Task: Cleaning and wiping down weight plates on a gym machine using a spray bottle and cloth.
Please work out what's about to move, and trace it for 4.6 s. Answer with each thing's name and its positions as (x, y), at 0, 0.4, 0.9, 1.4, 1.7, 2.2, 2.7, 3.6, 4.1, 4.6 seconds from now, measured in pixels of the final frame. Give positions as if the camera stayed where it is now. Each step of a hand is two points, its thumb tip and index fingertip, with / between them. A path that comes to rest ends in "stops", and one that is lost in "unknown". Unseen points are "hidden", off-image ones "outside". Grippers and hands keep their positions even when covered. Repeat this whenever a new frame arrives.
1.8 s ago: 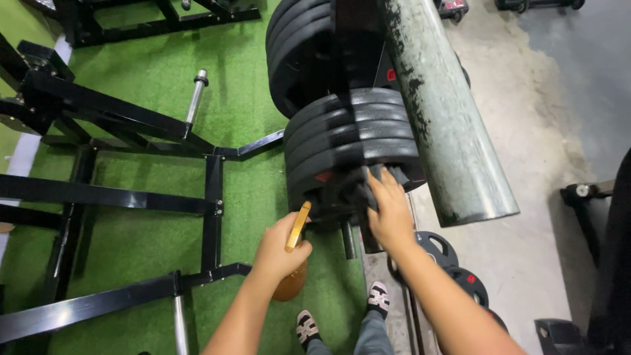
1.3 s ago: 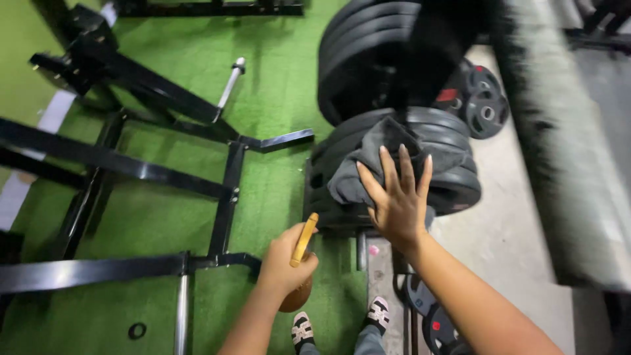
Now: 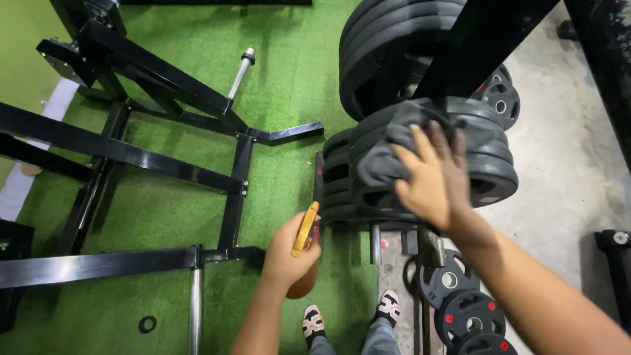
orange spray bottle with yellow trigger: (304, 252) (300, 249) (301, 237) (312, 230) (313, 233) (316, 239) (314, 247) (312, 238) stops
dark gray cloth: (406, 146) (373, 122) (384, 173) (374, 139) (422, 139) (430, 173) (367, 187) (359, 193) (359, 189) (368, 173)
left hand: (315, 243)/(316, 217) (309, 241)/(311, 214) (310, 235)/(303, 208) (320, 222)/(323, 196) (323, 226)/(328, 199) (328, 234)/(335, 205) (326, 248)/(332, 214) (325, 237)/(328, 205) (322, 241)/(330, 212) (326, 240)/(333, 210)
right hand: (400, 182)/(394, 145) (345, 175)/(351, 150) (348, 181)/(346, 162) (358, 185)/(355, 168) (435, 165)/(420, 139) (413, 191)/(439, 171) (364, 197)/(387, 179) (365, 200)/(392, 187) (364, 207)/(381, 186) (368, 197)/(380, 170)

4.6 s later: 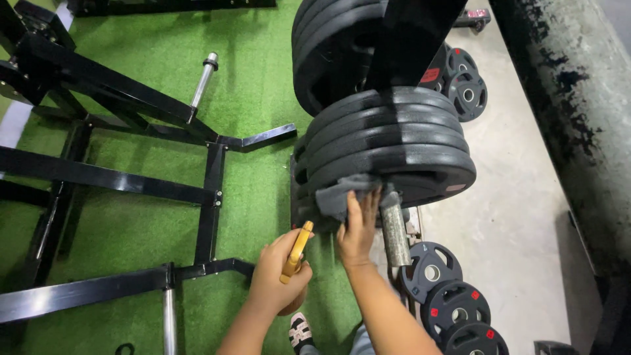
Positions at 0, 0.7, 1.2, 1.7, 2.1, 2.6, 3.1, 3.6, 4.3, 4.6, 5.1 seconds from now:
orange spray bottle with yellow trigger: (294, 268) (296, 269) (300, 269) (331, 273) (353, 277) (360, 292) (353, 274) (341, 284) (341, 300) (335, 295) (335, 290)
dark gray cloth: (342, 195) (353, 189) (393, 188) (405, 186) (430, 215) (394, 211) (382, 216) (425, 240) (377, 206) (390, 222) (382, 204)
left hand: (306, 263)/(308, 233) (308, 263)/(311, 234) (313, 264)/(313, 231) (341, 269)/(346, 237) (364, 275)/(365, 242) (346, 264)/(339, 241) (359, 270)/(356, 236) (353, 274)/(352, 246) (349, 288)/(347, 256) (341, 283)/(341, 252) (344, 282)/(340, 249)
right hand: (349, 220)/(351, 189) (360, 199)/(383, 177) (426, 183)/(447, 174) (414, 182)/(431, 171) (472, 205)/(479, 202) (402, 245)/(390, 224) (392, 228)/(391, 207) (437, 234)/(421, 231) (365, 226)/(359, 208) (356, 253)/(363, 240) (385, 220)/(382, 202)

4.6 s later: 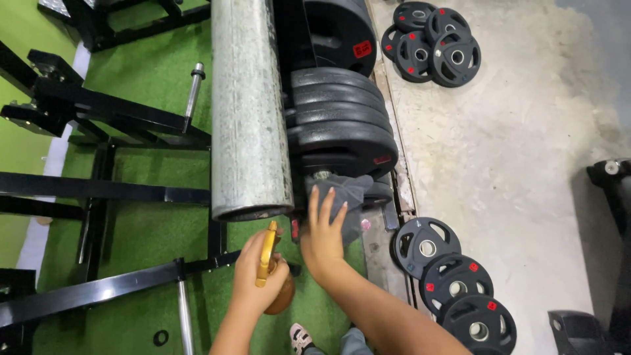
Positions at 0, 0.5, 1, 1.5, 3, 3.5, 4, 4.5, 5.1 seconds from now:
orange spray bottle with yellow trigger: (272, 271) (273, 267) (280, 268) (286, 255) (279, 256) (264, 249) (223, 228) (224, 218) (233, 214)
dark gray cloth: (343, 199) (339, 182) (336, 232) (331, 187) (331, 256) (376, 252) (372, 186) (346, 202) (321, 149)
left hand: (280, 260)/(279, 230) (283, 259)/(279, 227) (289, 258)/(286, 227) (294, 242)/(288, 208) (290, 246)/(285, 214) (277, 242)/(277, 208) (237, 228)/(247, 195) (236, 216)/(247, 185) (246, 213)/(255, 182)
right hand: (308, 232)/(317, 218) (341, 198)/(340, 180) (346, 234)/(343, 225) (339, 177)/(340, 166) (354, 225)/(319, 224) (399, 219)/(375, 221) (369, 194)/(387, 185) (326, 201)/(357, 204) (304, 179)/(329, 150)

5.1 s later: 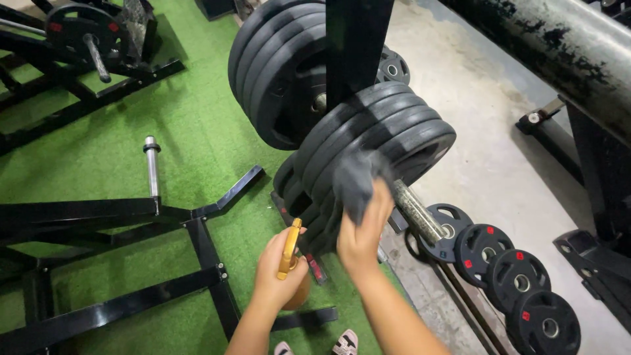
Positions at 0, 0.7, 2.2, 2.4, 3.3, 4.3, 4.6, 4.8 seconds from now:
orange spray bottle with yellow trigger: (292, 266) (268, 257) (253, 220) (244, 221) (261, 216) (320, 257) (326, 267) (327, 267)
dark gray cloth: (359, 179) (326, 207) (361, 151) (364, 158) (338, 221) (362, 203) (368, 262) (435, 231)
left hand: (302, 260)/(300, 229) (280, 251)/(278, 220) (263, 217)/(265, 192) (254, 218)/(254, 191) (270, 217)/(275, 191) (330, 254)/(334, 222) (336, 262)/(337, 230) (336, 262)/(337, 232)
right hand: (351, 209)/(368, 178) (317, 217)/(317, 193) (329, 183)/(323, 143) (324, 185)/(330, 167) (334, 236)/(333, 215) (343, 214)/(391, 209) (383, 255)/(384, 249) (454, 227)/(457, 215)

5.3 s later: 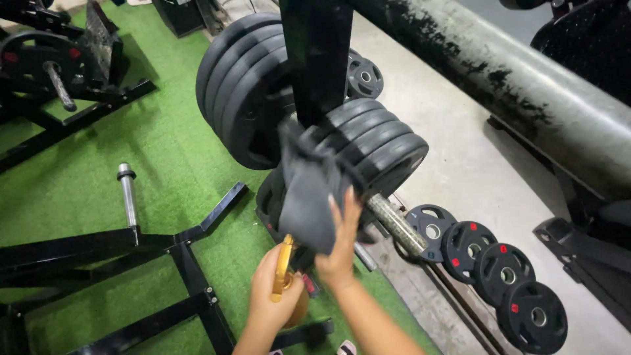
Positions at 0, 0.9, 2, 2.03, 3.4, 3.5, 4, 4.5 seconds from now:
orange spray bottle with yellow trigger: (287, 282) (311, 294) (329, 286) (329, 287) (263, 293) (257, 289) (268, 286) (269, 276)
dark gray cloth: (314, 192) (369, 203) (400, 269) (396, 268) (327, 304) (331, 315) (329, 285) (321, 243)
left hand: (298, 274)/(287, 244) (322, 287)/(317, 256) (338, 282)/(334, 253) (338, 282)/(334, 254) (270, 289)/(266, 262) (264, 287)/(258, 259) (281, 279)/(277, 267) (279, 270)/(278, 255)
right hand: (316, 237)/(333, 198) (365, 220)/(381, 205) (401, 268)/(397, 263) (396, 265)/(393, 260) (335, 298)/(338, 302) (332, 308)/(333, 304) (339, 289)/(341, 269) (319, 255)/(329, 248)

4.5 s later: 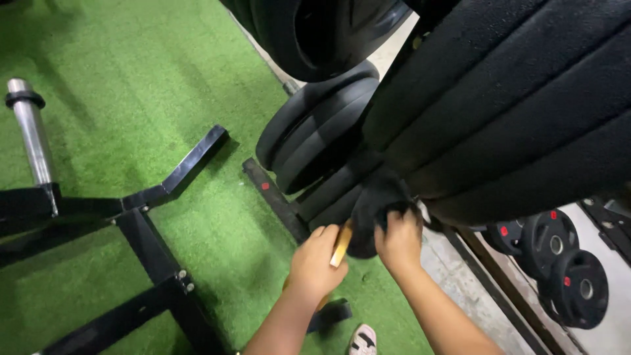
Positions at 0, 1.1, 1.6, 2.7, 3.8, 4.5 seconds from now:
orange spray bottle with yellow trigger: (327, 266) (308, 265) (312, 265) (339, 264) (475, 216) (411, 197)
dark gray cloth: (377, 209) (382, 196) (373, 191) (411, 202) (474, 158) (478, 127)
left hand: (342, 258)/(338, 236) (317, 261)/(312, 232) (320, 261)/(316, 233) (349, 263)/(346, 231) (477, 226)/(496, 194) (415, 186)/(422, 169)
right hand: (375, 226)/(388, 216) (349, 185)/(351, 180) (349, 206)/(348, 202) (411, 201)/(420, 194) (465, 172)/(479, 156) (467, 144)/(472, 124)

